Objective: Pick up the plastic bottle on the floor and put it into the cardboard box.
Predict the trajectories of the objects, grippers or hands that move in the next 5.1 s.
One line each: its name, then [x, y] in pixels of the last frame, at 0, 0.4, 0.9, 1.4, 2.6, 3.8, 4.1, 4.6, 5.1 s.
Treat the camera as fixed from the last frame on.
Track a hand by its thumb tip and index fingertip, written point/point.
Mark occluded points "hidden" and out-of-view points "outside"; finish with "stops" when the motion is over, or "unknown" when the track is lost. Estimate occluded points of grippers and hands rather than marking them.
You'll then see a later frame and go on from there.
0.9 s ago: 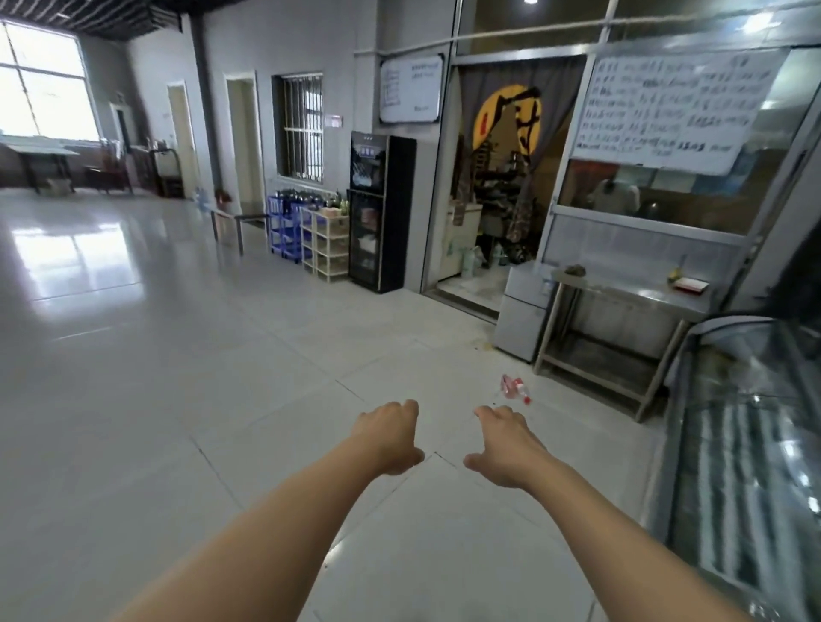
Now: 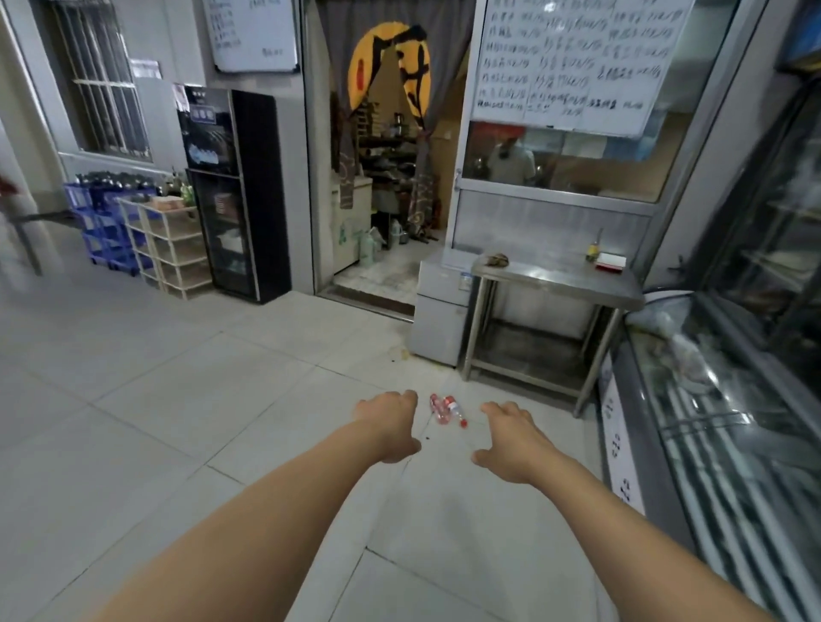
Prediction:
pink plastic bottle: [439, 409] [439, 409] [439, 409] [439, 409] [439, 409] [453, 359] [469, 321] [504, 280] [536, 286]
clear plastic bottle with red and white label: [454, 409] [454, 409] [454, 409] [454, 409] [454, 409] [477, 359] [496, 324] [531, 284] [565, 292]
left hand: [418, 436]/[409, 400] [443, 339]/[435, 322] [436, 301]/[431, 292] [443, 298]/[442, 294] [440, 395]/[447, 390] [449, 360]/[451, 353] [468, 324]/[467, 317] [502, 283]/[503, 277] [531, 288]/[537, 282]
right hand: [472, 452]/[482, 400] [474, 339]/[483, 324] [463, 305]/[470, 292] [468, 305]/[476, 298] [457, 399]/[464, 397] [474, 361]/[484, 359] [491, 326]/[502, 325] [521, 286]/[536, 286] [551, 293]/[570, 295]

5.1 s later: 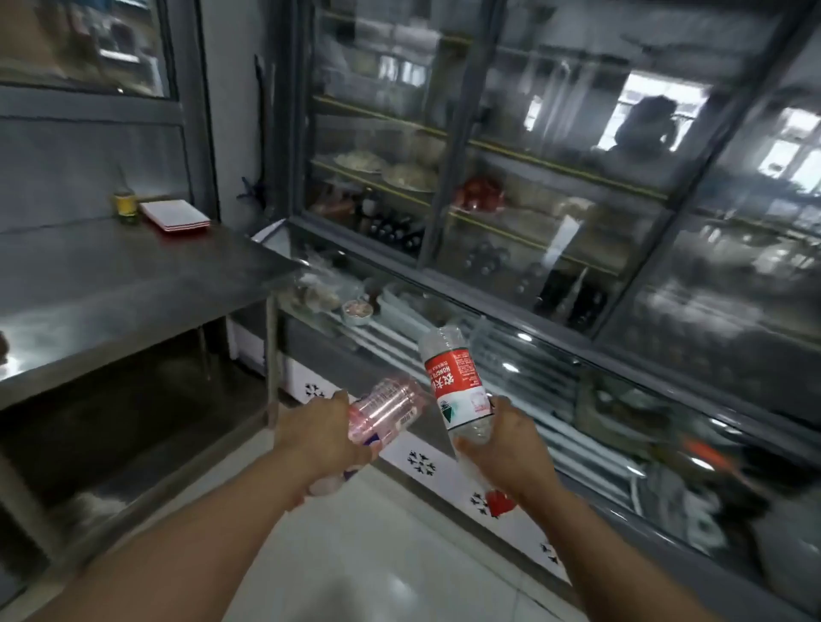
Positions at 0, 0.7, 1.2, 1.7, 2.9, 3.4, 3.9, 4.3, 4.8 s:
pink plastic bottle: [367, 427] outside outside outside outside outside outside outside outside
clear plastic bottle with red and white label: [464, 407] outside outside hidden outside outside outside outside outside
left hand: [380, 447]/[350, 412] outside outside outside outside outside outside outside outside
right hand: [454, 434]/[481, 407] outside outside unknown

